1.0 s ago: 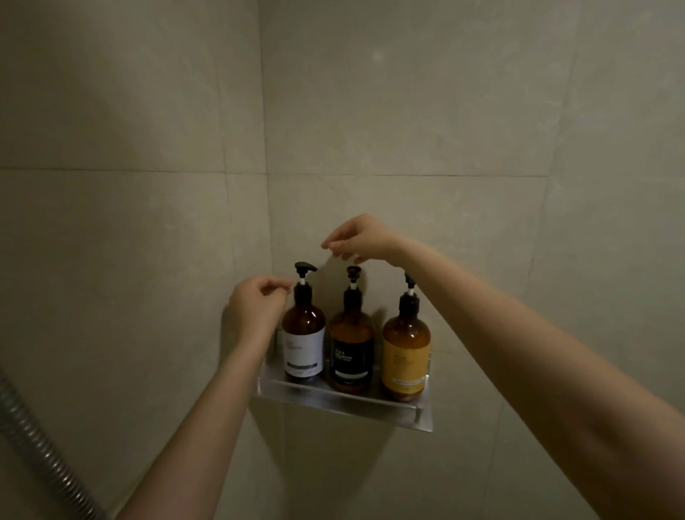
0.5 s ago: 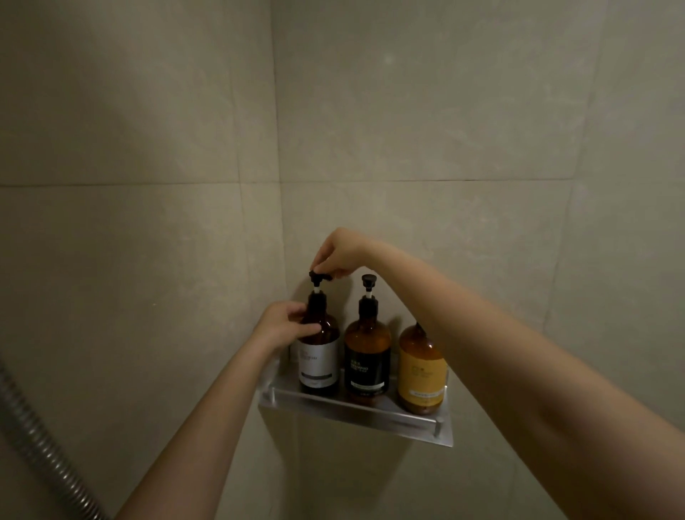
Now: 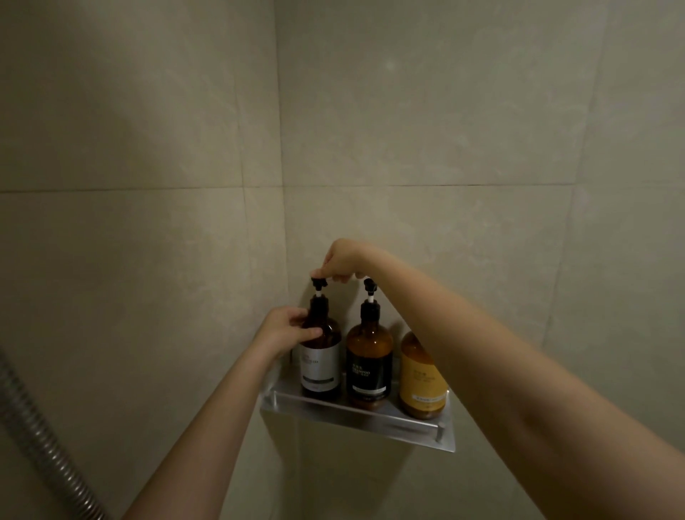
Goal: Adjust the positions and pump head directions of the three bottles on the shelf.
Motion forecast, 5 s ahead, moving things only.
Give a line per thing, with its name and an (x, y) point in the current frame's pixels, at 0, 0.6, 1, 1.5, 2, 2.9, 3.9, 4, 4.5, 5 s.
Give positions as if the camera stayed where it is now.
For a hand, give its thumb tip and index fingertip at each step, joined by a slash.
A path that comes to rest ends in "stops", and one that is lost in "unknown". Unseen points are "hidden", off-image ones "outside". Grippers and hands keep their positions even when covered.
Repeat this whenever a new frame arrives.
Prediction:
amber pump bottle with white label: (320, 352) (320, 352) (320, 353) (320, 357) (332, 361) (344, 358) stops
amber pump bottle with black label: (369, 356) (369, 356) (369, 356) (369, 356) (369, 356) (369, 356) (377, 362) (380, 366) stops
left hand: (320, 332)/(313, 315) (318, 332)/(313, 315) (319, 333)/(312, 316) (315, 312)/(322, 319) (314, 330)/(315, 313) (298, 314)/(298, 308) (375, 341)/(360, 313) (373, 333)/(361, 309) (422, 340)/(403, 312) (344, 311)/(353, 318)
right hand: (309, 274)/(326, 275) (308, 274)/(323, 278) (306, 272)/(323, 277) (482, 267)/(470, 269) (428, 381)/(431, 338) (459, 288)/(451, 272) (364, 274)/(364, 274) (380, 251)/(381, 254) (417, 280)/(416, 284) (414, 252)/(413, 261)

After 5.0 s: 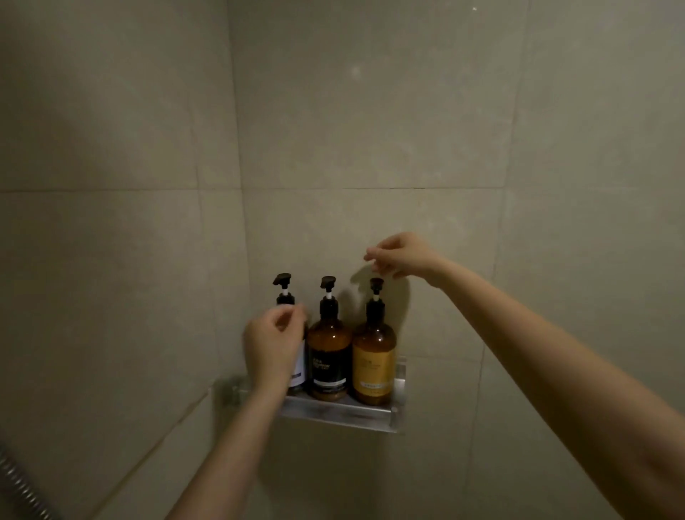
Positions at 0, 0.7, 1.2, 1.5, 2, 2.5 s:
left hand: (301, 307)/(309, 313) (285, 327)/(273, 316) (255, 311)/(268, 314) (276, 330)/(270, 317) stops
right hand: (367, 250)/(367, 259) (274, 274)/(279, 274) (424, 273)/(412, 268) (377, 377)/(385, 341) (375, 369)/(386, 339) (375, 371)/(387, 339)

